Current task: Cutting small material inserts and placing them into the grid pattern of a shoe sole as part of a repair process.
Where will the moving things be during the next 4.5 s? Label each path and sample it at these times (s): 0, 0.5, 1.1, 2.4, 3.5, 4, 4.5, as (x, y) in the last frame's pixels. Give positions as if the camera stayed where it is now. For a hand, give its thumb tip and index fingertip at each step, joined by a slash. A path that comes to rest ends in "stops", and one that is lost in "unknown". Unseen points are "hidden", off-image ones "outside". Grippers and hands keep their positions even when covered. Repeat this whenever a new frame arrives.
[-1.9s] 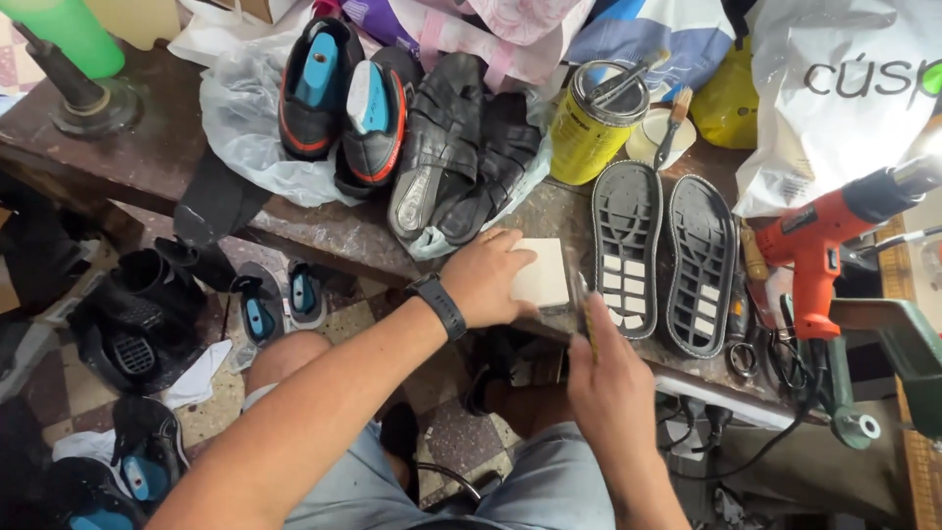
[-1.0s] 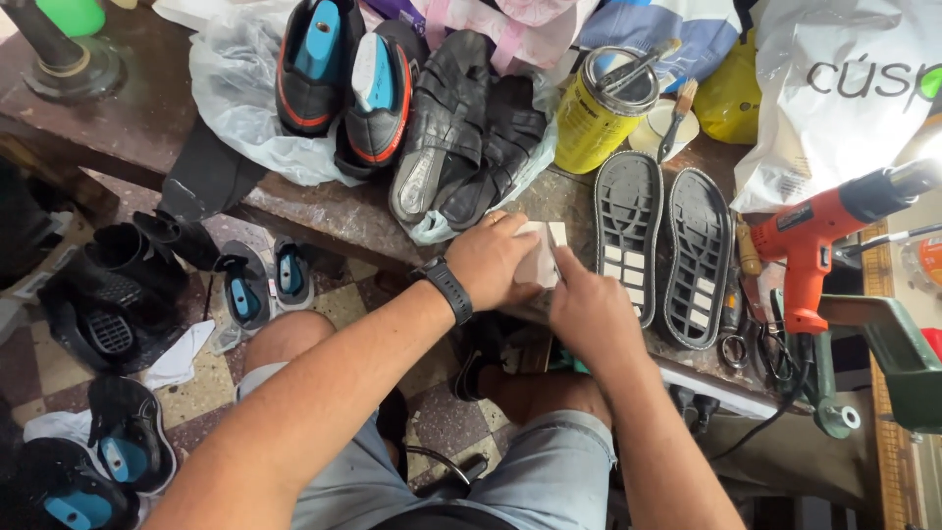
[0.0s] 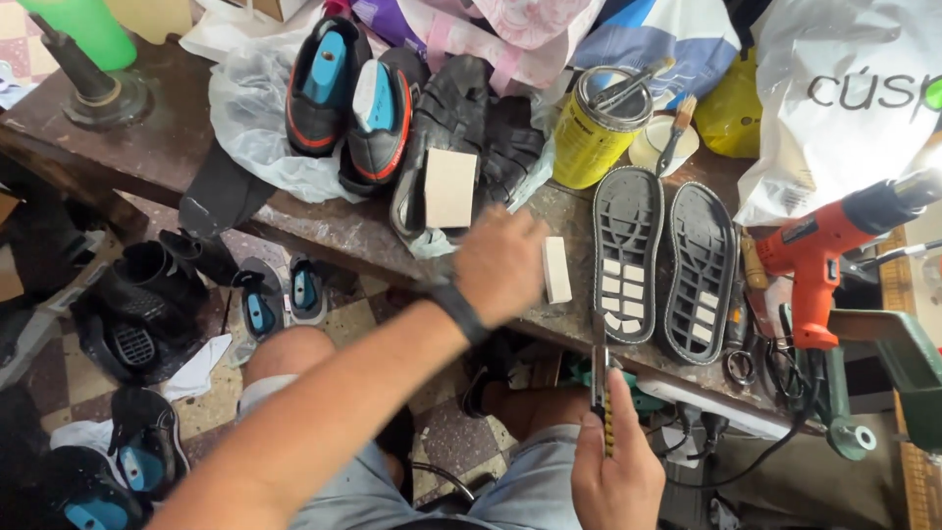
yellow and black utility knife: (602, 375) (578, 333) (556, 289) (771, 353) (779, 383) (562, 301) (541, 288)
beige material strip: (556, 269) (544, 273) (541, 277) (509, 266) hidden (531, 269) (531, 272)
left hand: (541, 257)/(537, 233) (535, 290)/(532, 277) (533, 283)/(536, 275) (690, 283)/(692, 293) (606, 258)/(652, 240) (514, 268)/(536, 229) (519, 279)/(534, 222)
right hand: (592, 419)/(618, 372) (576, 381)/(591, 335) (553, 345)/(558, 295) (711, 356)/(760, 357) (740, 410)/(768, 381) (562, 347)/(568, 301) (538, 340)/(546, 298)

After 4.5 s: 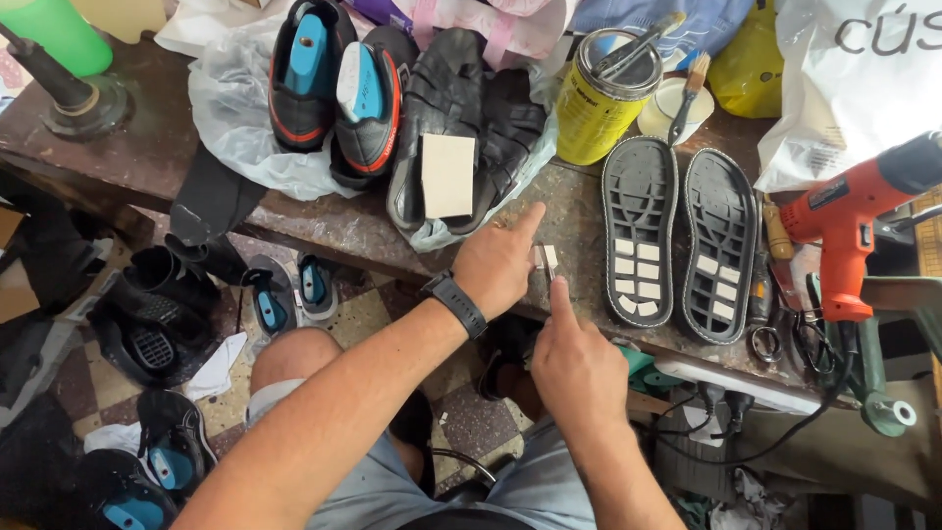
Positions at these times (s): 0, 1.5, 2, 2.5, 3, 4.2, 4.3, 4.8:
yellow and black utility knife: (548, 272) (792, 333) (791, 325) (792, 323) (782, 324) (566, 292) (564, 290) (559, 280)
beige material strip: (536, 256) (511, 249) stops
left hand: (524, 264)/(536, 202) (686, 276)/(689, 293) (688, 282)/(685, 293) (708, 286)/(695, 287) (719, 263)/(717, 264) (539, 274)/(544, 284) stops
right hand: (548, 327)/(553, 282) (728, 337)/(774, 336) (731, 335)/(781, 327) (735, 336)/(784, 327) (721, 337)/(774, 328) (565, 360)/(575, 304) (565, 359)/(575, 304) (563, 341)/(565, 290)

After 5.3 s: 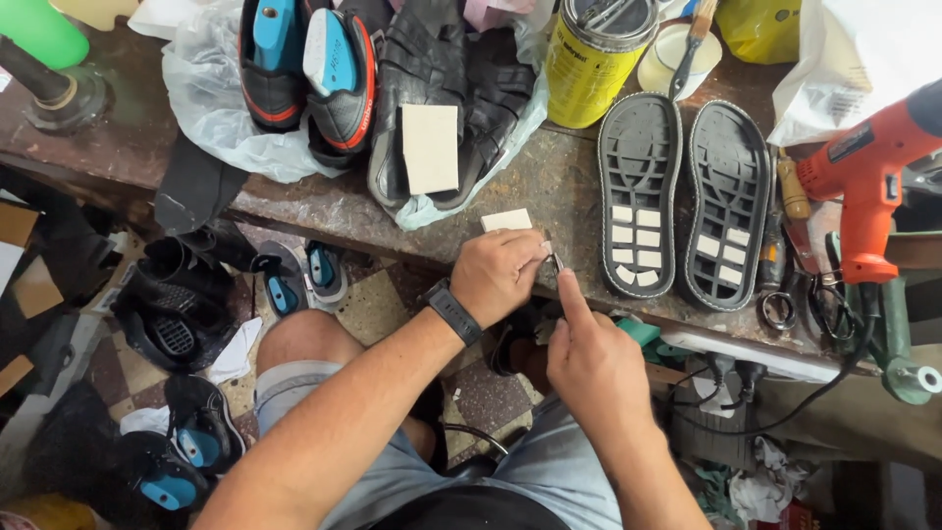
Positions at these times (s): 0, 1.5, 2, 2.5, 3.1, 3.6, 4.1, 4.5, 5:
yellow and black utility knife: (556, 262) (826, 296) (813, 288) (809, 322) (543, 246) (531, 242) (531, 257) (547, 283) (817, 334)
beige material strip: (506, 221) (506, 221) (506, 221) (514, 224) (524, 228) (522, 229) (518, 231) (496, 222) (496, 218)
small beige insert: (546, 247) hidden (705, 247) stops
small beige insert: hidden hidden hidden hidden (537, 229) (537, 229) (537, 229) (537, 229) (621, 231)
left hand: (540, 252)/(538, 260) (726, 221)/(734, 232) (696, 217)/(700, 233) (606, 185)/(633, 176) (510, 235)/(512, 241) (513, 233)/(517, 241) (516, 242)/(512, 241) (495, 231)/(490, 232) (615, 229)/(609, 242)
right hand: (563, 327)/(564, 274) (742, 299)/(830, 296) (743, 296)/(817, 289) (771, 357)/(823, 325) (545, 306)/(552, 254) (538, 304)/(541, 253) (541, 327)/(538, 272) (557, 346)/(559, 290) (745, 339)/(794, 336)

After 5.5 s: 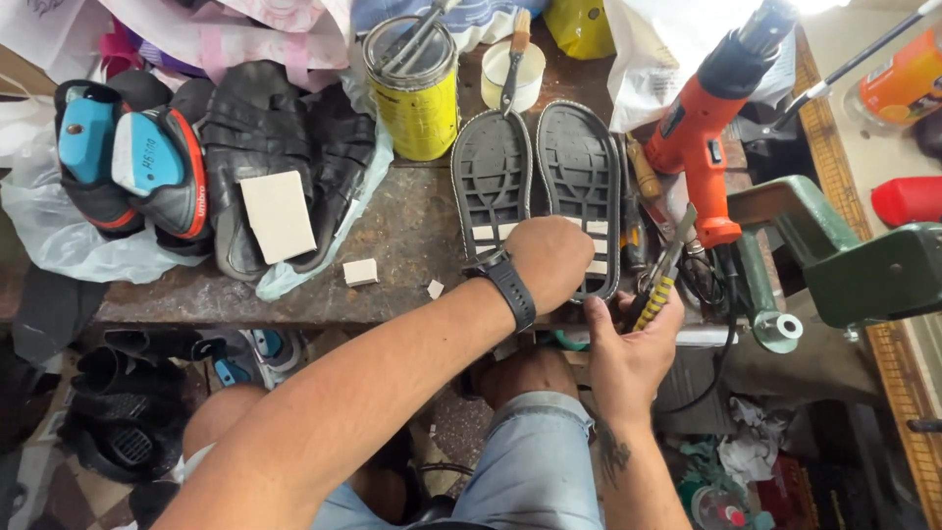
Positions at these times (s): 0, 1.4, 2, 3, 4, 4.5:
yellow and black utility knife: (661, 275) (487, 360) (376, 290) (383, 308) (668, 267) (659, 262)
small beige insert: hidden hidden hidden (380, 276) (513, 280) (578, 282)
left hand: (570, 255)/(563, 270) (351, 293)/(349, 243) (362, 280)/(356, 258) (368, 286)/(353, 251) (574, 267)/(572, 278) (576, 262)/(559, 277)
right hand: (592, 299)/(651, 282) (486, 394)/(501, 339) (391, 350)/(390, 297) (411, 376)/(399, 321) (610, 290)/(640, 287) (607, 291)/(637, 287)

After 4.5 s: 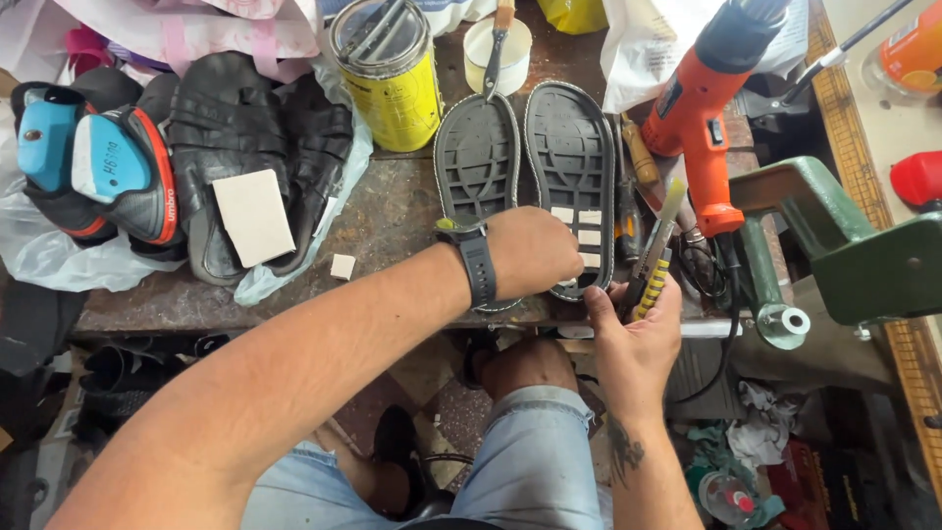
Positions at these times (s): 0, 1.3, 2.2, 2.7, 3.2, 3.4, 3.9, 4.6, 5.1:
yellow and black utility knife: (652, 258) (649, 261) (443, 333) (380, 310) (373, 297) (373, 310) (618, 318) (659, 268) (654, 265)
beige material strip: (343, 266) (343, 266) (351, 268) (372, 278) (370, 281) (367, 284) (405, 274) stops
left hand: (564, 258)/(546, 275) (547, 290)/(537, 297) (357, 282)/(348, 237) (361, 285)/(343, 229) (358, 291)/(343, 229) (358, 287)/(340, 233) (499, 280)/(527, 278) (583, 275)/(579, 280) (594, 272)/(579, 287)
right hand: (596, 289)/(629, 284) (598, 293)/(626, 289) (439, 380)/(464, 308) (394, 362)/(388, 308) (389, 351)/(376, 299) (399, 371)/(389, 315) (573, 351)/(632, 309) (597, 300)/(663, 265) (594, 300)/(660, 263)

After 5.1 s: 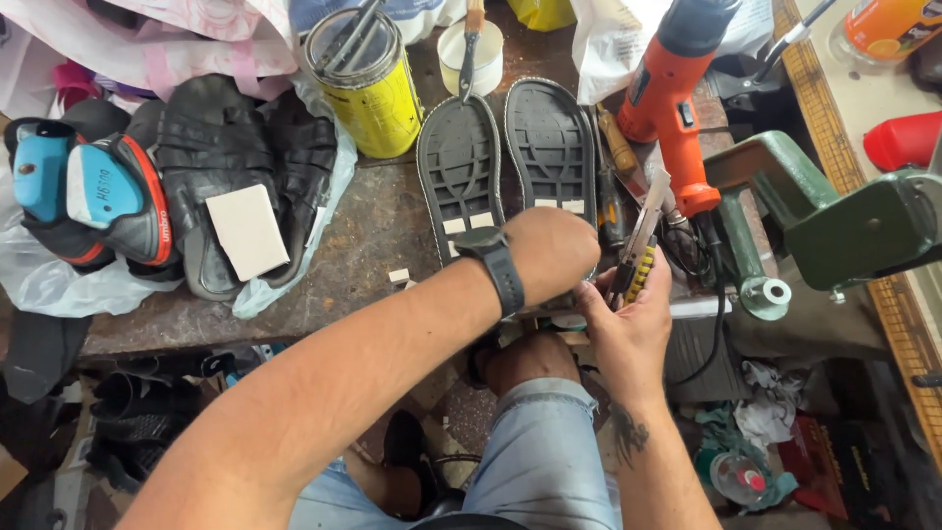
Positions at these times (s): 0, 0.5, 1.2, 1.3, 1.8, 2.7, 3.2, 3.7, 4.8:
yellow and black utility knife: (639, 247) (639, 246) (639, 247) (639, 243) (628, 233) (569, 319) (502, 326) (464, 342) (453, 340)
large beige material block: (247, 231) (247, 231) (247, 231) (247, 231) (247, 231) (247, 231) (247, 231) (247, 231) (356, 268)
small beige insert: hidden hidden (571, 271) (569, 271) (560, 272) (542, 275) stops
left hand: (582, 259)/(568, 275) (575, 269)/(565, 273) (530, 298)/(558, 280) (541, 295)/(560, 287) (543, 309)/(563, 275) (377, 257)/(419, 219) (396, 286)/(402, 305) (380, 303)/(372, 303) (329, 306)/(330, 281)
right hand: (583, 286)/(644, 245) (580, 285)/(640, 243) (582, 288)/(640, 247) (581, 287)/(641, 247) (576, 288)/(607, 273) (534, 344)/(561, 321) (473, 359)/(487, 350) (454, 381)/(475, 321) (444, 389)/(469, 314)

